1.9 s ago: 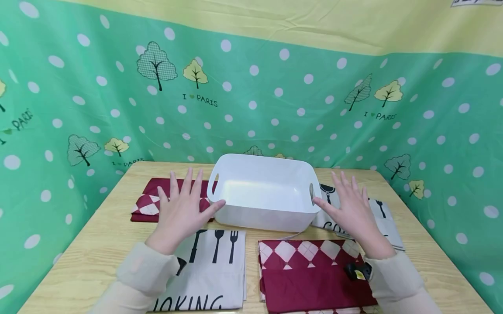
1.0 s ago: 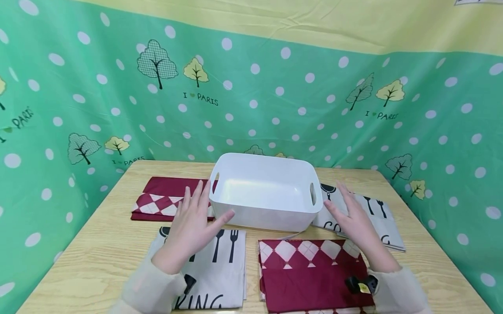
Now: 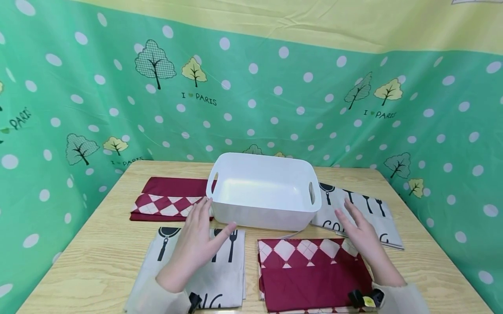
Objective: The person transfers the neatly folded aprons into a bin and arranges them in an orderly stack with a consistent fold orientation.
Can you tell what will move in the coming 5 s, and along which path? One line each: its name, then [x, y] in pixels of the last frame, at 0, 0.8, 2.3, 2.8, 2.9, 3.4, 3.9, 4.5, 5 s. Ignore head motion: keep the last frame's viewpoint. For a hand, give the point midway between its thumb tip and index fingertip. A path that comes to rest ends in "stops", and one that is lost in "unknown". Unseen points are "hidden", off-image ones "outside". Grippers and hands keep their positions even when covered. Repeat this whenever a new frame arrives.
left hand: [219, 212] [228, 222] [259, 248] [260, 252] [261, 253] [257, 254] [258, 258] [259, 259] [259, 254]
right hand: [341, 205] [344, 214] [358, 226] [359, 235] [358, 237] [357, 241] [351, 249] [345, 248] [343, 247]

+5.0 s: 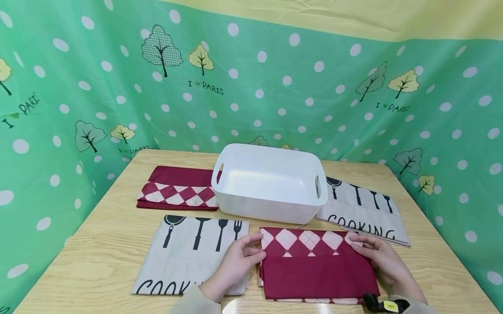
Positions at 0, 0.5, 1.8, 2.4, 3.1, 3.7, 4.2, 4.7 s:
maroon diamond-pattern apron: [317, 263] [315, 263] [307, 259] [297, 257] [294, 257] [293, 255] stops
left hand: [263, 247] [264, 247] [260, 238] [253, 234] [249, 232] [248, 230] [247, 229] [245, 227]
right hand: [348, 243] [347, 241] [339, 239] [333, 244] [329, 244] [329, 243] stops

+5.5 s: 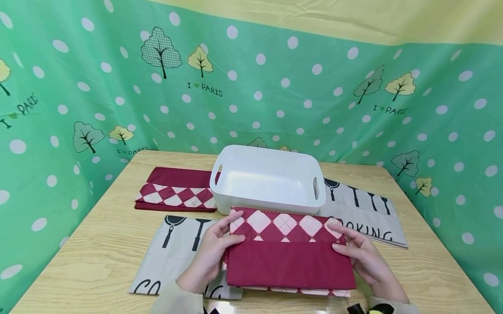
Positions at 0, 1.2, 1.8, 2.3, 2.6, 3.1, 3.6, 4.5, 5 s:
maroon diamond-pattern apron: [288, 249] [285, 243] [283, 233] [281, 226] [279, 219] [275, 209] [273, 197] [271, 183] [271, 178]
left hand: [241, 225] [237, 215] [234, 206] [230, 199] [228, 192] [225, 184] [224, 173] [225, 159] [224, 156]
right hand: [330, 237] [330, 228] [327, 217] [324, 209] [321, 203] [316, 192] [312, 182] [309, 170] [310, 168]

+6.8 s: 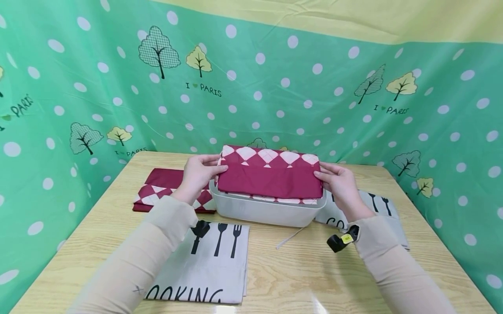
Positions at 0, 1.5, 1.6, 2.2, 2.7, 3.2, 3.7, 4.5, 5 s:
maroon diamond-pattern apron: [270, 174] [264, 192] stops
left hand: [220, 160] [217, 160] [216, 160] [214, 161] [206, 165] [199, 171] [188, 182] [168, 197] [161, 210]
right hand: [316, 166] [316, 165] [316, 166] [306, 171] [298, 176] [290, 185] [285, 194] [274, 208] [265, 219]

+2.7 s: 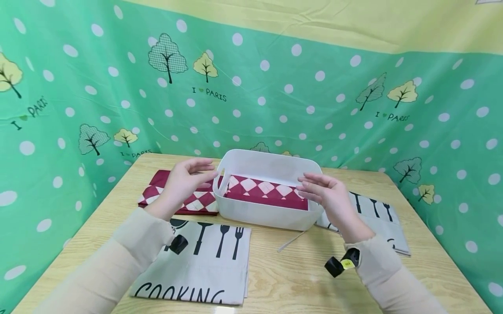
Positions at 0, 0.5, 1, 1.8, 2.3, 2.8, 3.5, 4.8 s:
left hand: [211, 167] [204, 172] [193, 183] [174, 196] [166, 210] [159, 222] [153, 227] [145, 236]
right hand: [301, 179] [292, 187] [287, 196] [276, 210] [268, 221] [267, 226] [260, 237] [250, 248]

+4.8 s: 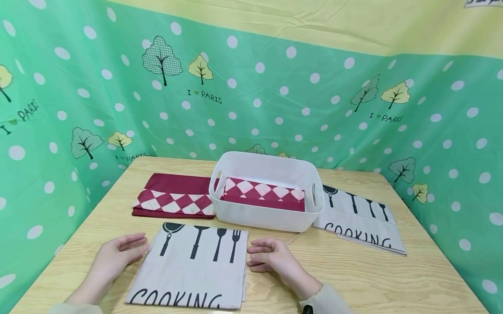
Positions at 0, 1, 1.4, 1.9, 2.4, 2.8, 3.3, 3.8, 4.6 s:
gray COOKING-print apron: [192, 264] [193, 265] [192, 267] [193, 267] [194, 267] [197, 264] [198, 261] [200, 257] [204, 253]
left hand: [140, 240] [148, 245] [151, 248] [154, 250] [153, 253] [154, 250] [154, 247] [155, 244] [156, 238]
right hand: [247, 251] [245, 253] [242, 257] [241, 259] [237, 259] [240, 255] [243, 252] [247, 249] [253, 243]

